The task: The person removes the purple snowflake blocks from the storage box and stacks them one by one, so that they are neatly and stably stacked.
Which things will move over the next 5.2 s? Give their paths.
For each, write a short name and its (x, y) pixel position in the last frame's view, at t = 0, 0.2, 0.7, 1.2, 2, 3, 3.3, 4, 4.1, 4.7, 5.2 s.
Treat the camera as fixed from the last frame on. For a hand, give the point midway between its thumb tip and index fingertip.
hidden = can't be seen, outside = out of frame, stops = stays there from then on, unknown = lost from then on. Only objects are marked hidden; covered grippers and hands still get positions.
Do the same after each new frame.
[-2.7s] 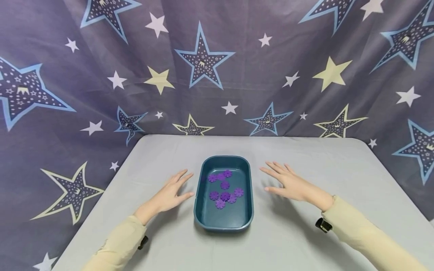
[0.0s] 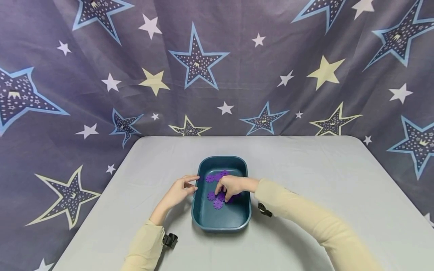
purple snowflake block: (222, 196) (222, 196) (222, 196) (222, 195) (231, 186) (256, 181) (263, 183) (268, 191) stops
right hand: (217, 198) (217, 199) (218, 199) (218, 198) (225, 188) (250, 183) (257, 184) (262, 191) stops

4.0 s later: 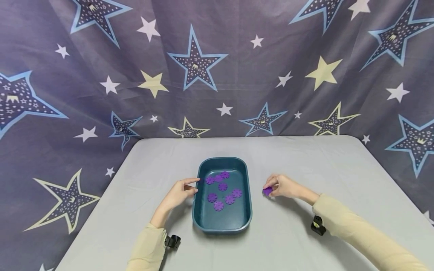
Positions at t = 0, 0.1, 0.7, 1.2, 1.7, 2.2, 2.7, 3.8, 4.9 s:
right hand: (262, 192) (262, 193) (263, 193) (264, 194) (264, 192) (259, 184) (251, 180) (235, 182) (230, 191)

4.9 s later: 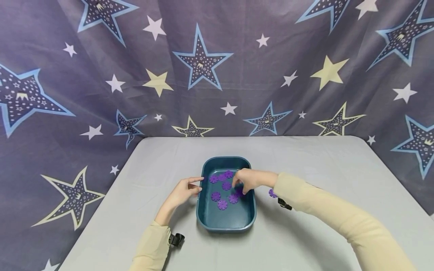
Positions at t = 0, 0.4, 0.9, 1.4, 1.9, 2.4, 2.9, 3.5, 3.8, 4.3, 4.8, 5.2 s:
purple snowflake block: (241, 193) (241, 193) (241, 193) (239, 193) (239, 194) (239, 194) (238, 194) (236, 189) (237, 186) (240, 182) (248, 180) (258, 182)
right hand: (234, 190) (234, 192) (234, 194) (235, 195) (235, 196) (234, 194) (231, 191) (231, 183) (231, 181) (235, 176) (245, 173) (256, 176)

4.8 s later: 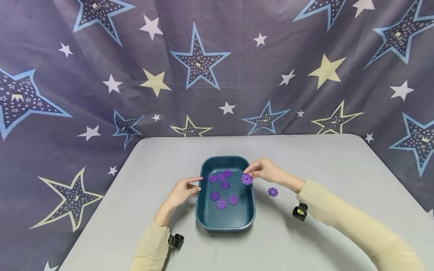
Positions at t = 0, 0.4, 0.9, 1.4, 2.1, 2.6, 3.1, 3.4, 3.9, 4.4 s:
purple snowflake block: (247, 179) (257, 181) (267, 186) (272, 189) stops
right hand: (244, 173) (255, 175) (265, 181) (269, 184) (270, 185) (269, 185) (269, 186) (269, 182) (264, 177) (255, 173)

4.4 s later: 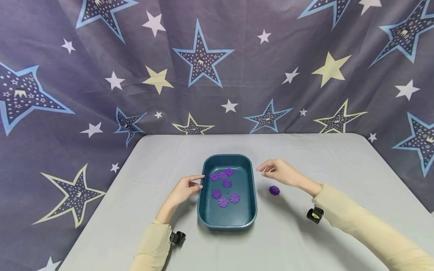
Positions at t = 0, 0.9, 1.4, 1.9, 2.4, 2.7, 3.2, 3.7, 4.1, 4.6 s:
right hand: (257, 172) (235, 179) (231, 188) (230, 194) (230, 196) (229, 198) (229, 199) (229, 200) (230, 200) (228, 195)

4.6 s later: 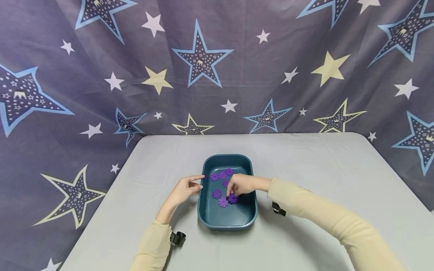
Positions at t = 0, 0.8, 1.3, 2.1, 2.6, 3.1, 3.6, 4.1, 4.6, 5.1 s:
purple snowflake block: (233, 198) (237, 192) (242, 187) (257, 183) (266, 183) (270, 184) (274, 187) stops
right hand: (228, 194) (231, 186) (236, 182) (252, 178) (262, 178) (267, 180) (271, 182) stops

